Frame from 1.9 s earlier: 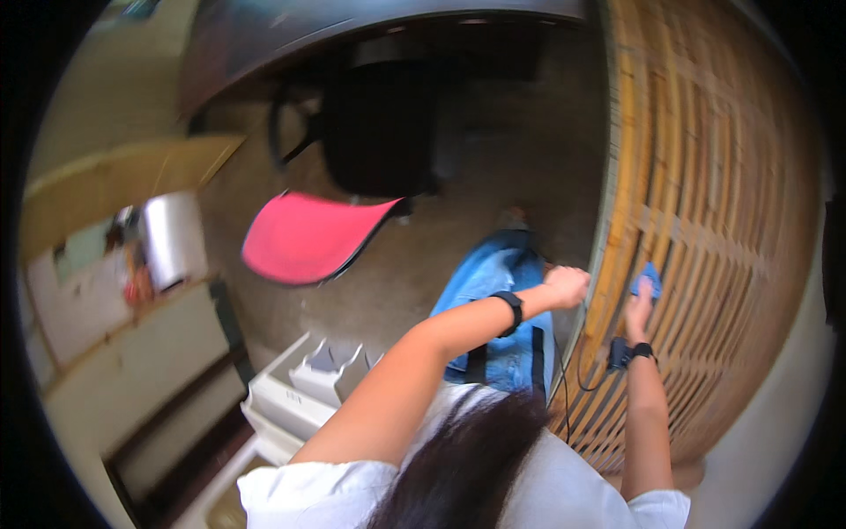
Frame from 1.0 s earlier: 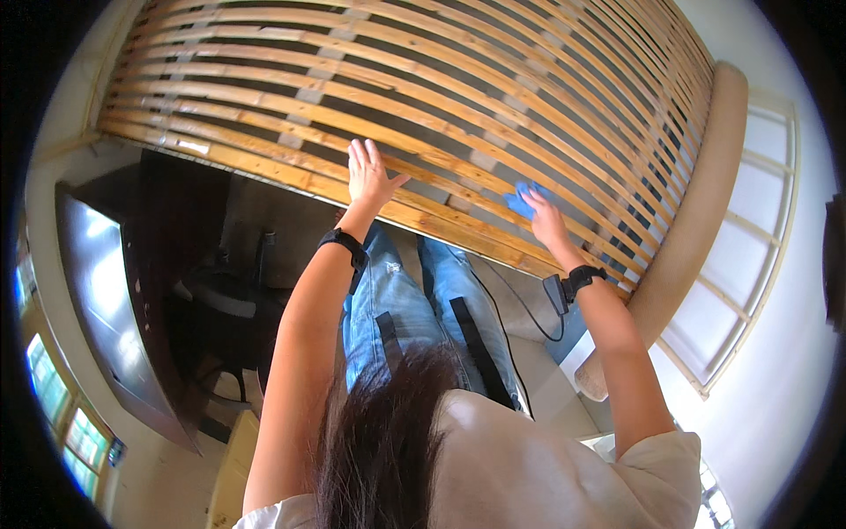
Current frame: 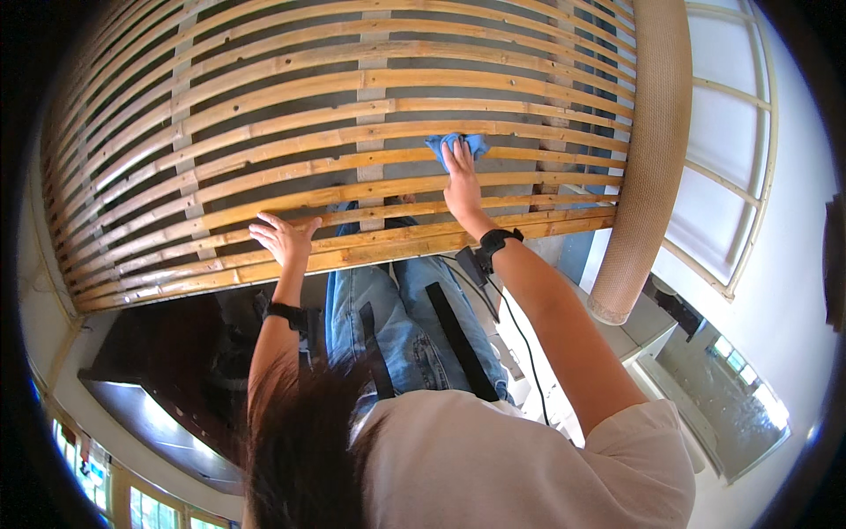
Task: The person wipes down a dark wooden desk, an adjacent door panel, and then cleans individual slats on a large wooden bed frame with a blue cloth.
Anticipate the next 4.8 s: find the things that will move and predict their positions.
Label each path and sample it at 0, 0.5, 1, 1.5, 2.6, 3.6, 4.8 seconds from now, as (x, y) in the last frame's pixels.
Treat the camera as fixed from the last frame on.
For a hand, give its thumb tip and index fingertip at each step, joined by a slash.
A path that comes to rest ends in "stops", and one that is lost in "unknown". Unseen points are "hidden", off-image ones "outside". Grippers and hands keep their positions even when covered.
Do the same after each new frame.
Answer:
blue cloth: (456, 147) (539, 153) (605, 161) (606, 140) (557, 138) (336, 137) (121, 214)
left hand: (317, 222)/(260, 217) (442, 189)/(394, 149) (427, 194)/(374, 152) (422, 195)/(373, 151) (435, 192)/(385, 148) (337, 163)/(335, 135) (117, 227)/(116, 215)
right hand: (459, 178)/(447, 146) (559, 178)/(545, 156) (587, 183)/(594, 160) (605, 164)/(608, 142) (533, 156)/(544, 129) (382, 156)/(367, 134) (256, 205)/(246, 205)

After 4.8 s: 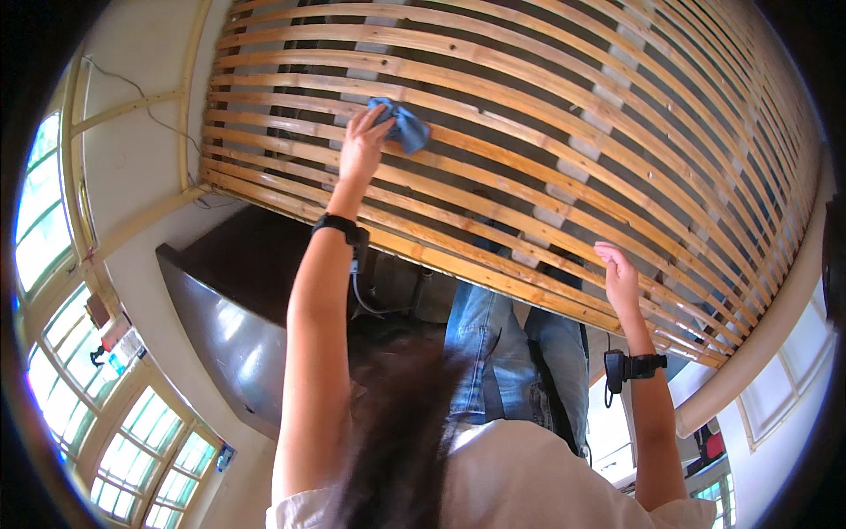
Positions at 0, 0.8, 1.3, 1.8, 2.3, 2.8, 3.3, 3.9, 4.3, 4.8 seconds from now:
blue cloth: (399, 124) (346, 75) (592, 155) (638, 185) (705, 244) (741, 287) (747, 278) (716, 234) (704, 217) (607, 148)
left hand: (380, 133)/(390, 119) (357, 101)/(360, 80) (583, 191)/(590, 160) (575, 208)/(576, 172) (604, 229)/(588, 172) (585, 224)/(566, 164) (585, 228)/(563, 169) (602, 233)/(583, 174) (622, 237)/(606, 184) (498, 155)/(495, 131)
right hand: (609, 258)/(599, 251) (585, 238)/(573, 229) (599, 196)/(602, 168) (628, 212)/(624, 182) (694, 252)/(700, 236) (737, 295)/(741, 281) (734, 268)/(747, 263) (710, 244)/(717, 229) (690, 226)/(702, 211) (571, 141)/(582, 128)

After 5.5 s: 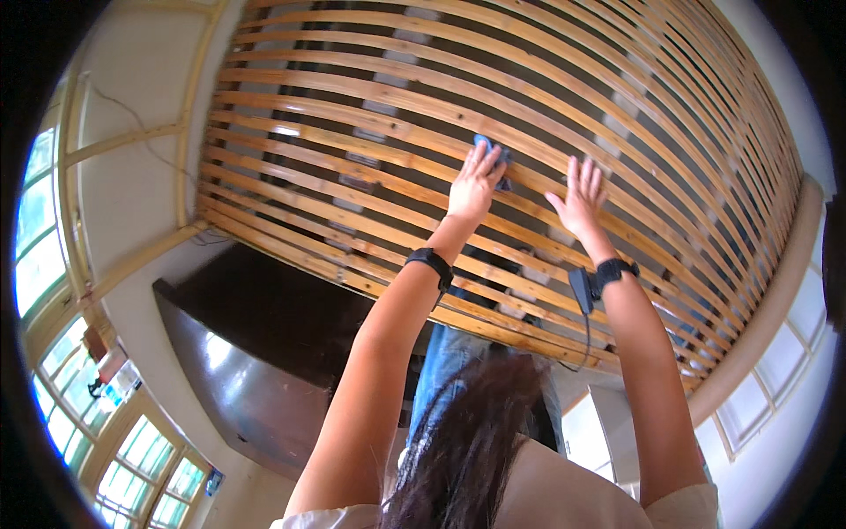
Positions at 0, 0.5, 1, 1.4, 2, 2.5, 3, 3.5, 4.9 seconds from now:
blue cloth: (493, 160) (302, 111) (364, 104) (468, 131) (653, 261) (569, 247) (643, 303) (499, 280) (664, 374)
left hand: (484, 182)/(498, 162) (289, 118)/(294, 100) (383, 131)/(377, 107) (486, 160)/(481, 140) (530, 264)/(518, 210) (538, 259)/(516, 211) (465, 289)/(435, 255) (455, 284)/(422, 256) (548, 317)/(516, 281)
right hand: (547, 195)/(572, 157) (553, 206)/(577, 168) (560, 201)/(580, 160) (550, 199)/(556, 174) (652, 281)/(649, 259) (571, 276)/(556, 253) (642, 306)/(642, 287) (491, 314)/(483, 293) (658, 378)/(664, 373)

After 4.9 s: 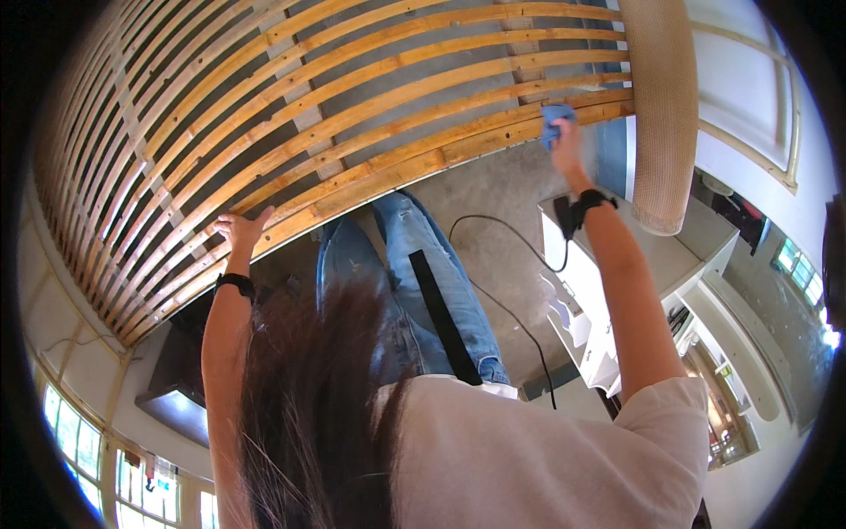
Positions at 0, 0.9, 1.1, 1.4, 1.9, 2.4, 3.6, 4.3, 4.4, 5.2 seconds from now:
blue cloth: (556, 124) (461, 137) (375, 178) (276, 223) (323, 203) (263, 184) outside outside outside outside
left hand: (273, 210)/(219, 217) (230, 268)/(217, 254) (214, 337)/(200, 324) (207, 362)/(198, 353) (188, 336)/(187, 327) (228, 276)/(222, 264) (229, 24)/(193, 36) (224, 31)/(190, 43) (225, 31)/(191, 42) (213, 43)/(181, 53)
right hand: (552, 136)/(552, 122) (448, 141)/(451, 136) (364, 174)/(363, 172) (282, 223)/(274, 222) (260, 212)/(250, 200) (272, 185)/(254, 178) outside outside outside outside

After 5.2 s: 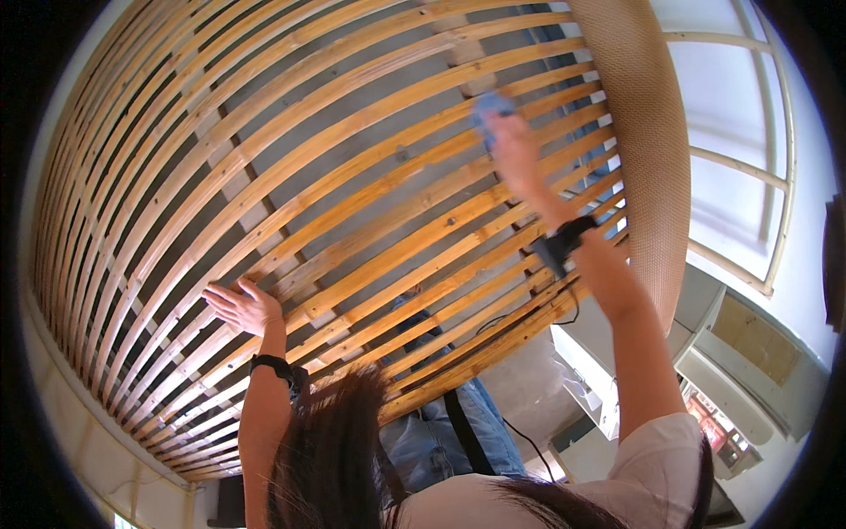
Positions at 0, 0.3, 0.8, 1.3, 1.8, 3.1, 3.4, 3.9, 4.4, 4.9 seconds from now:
blue cloth: (493, 118) (418, 141) (473, 167) (584, 158) (436, 255) (403, 300) (399, 251) (209, 358) (211, 337) (307, 258)
right hand: (491, 134)/(485, 120) (446, 155)/(424, 141) (479, 184)/(466, 172) (588, 170)/(579, 156) (451, 270)/(441, 270) (413, 301)/(403, 296) (383, 253)/(386, 235) (221, 364)/(214, 360) (225, 346)/(213, 331) (312, 258)/(311, 248)

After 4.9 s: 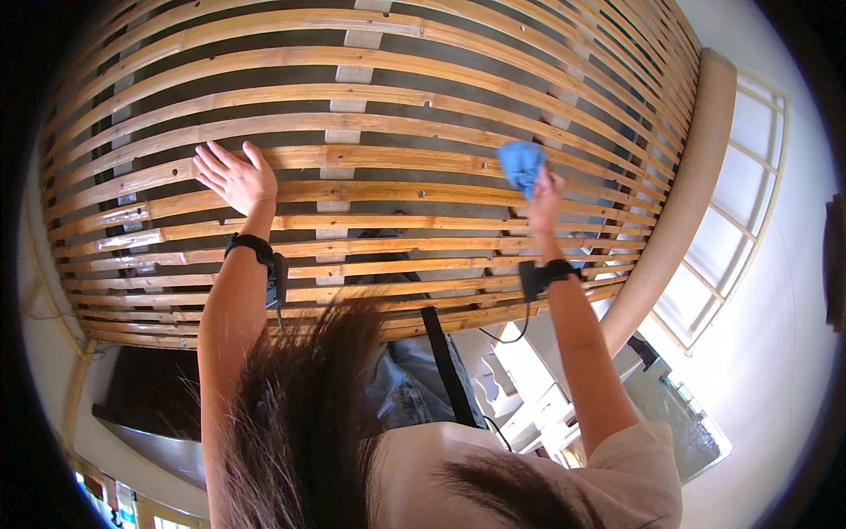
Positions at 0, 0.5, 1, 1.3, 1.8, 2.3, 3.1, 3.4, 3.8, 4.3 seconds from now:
blue cloth: (521, 167) (396, 118) (470, 96) (352, 84) (477, 71) (367, 41) (263, 125) (256, 114) (318, 52) (79, 140)
left hand: (246, 142)/(206, 142) (245, 144)/(205, 144) (241, 149)/(201, 150) (241, 145)/(202, 145) (239, 149)/(199, 149) (245, 146)/(204, 146) (301, 156)/(243, 117) (277, 141)/(259, 104) (305, 92)/(324, 57) (85, 147)/(84, 118)
right hand: (532, 170)/(531, 163) (401, 132)/(405, 113) (451, 126)/(472, 96) (374, 102)/(376, 76) (455, 89)/(480, 72) (340, 81)/(365, 46) (440, 65)/(480, 67) (427, 75)/(468, 74) (425, 76)/(466, 73) (440, 81)/(477, 77)

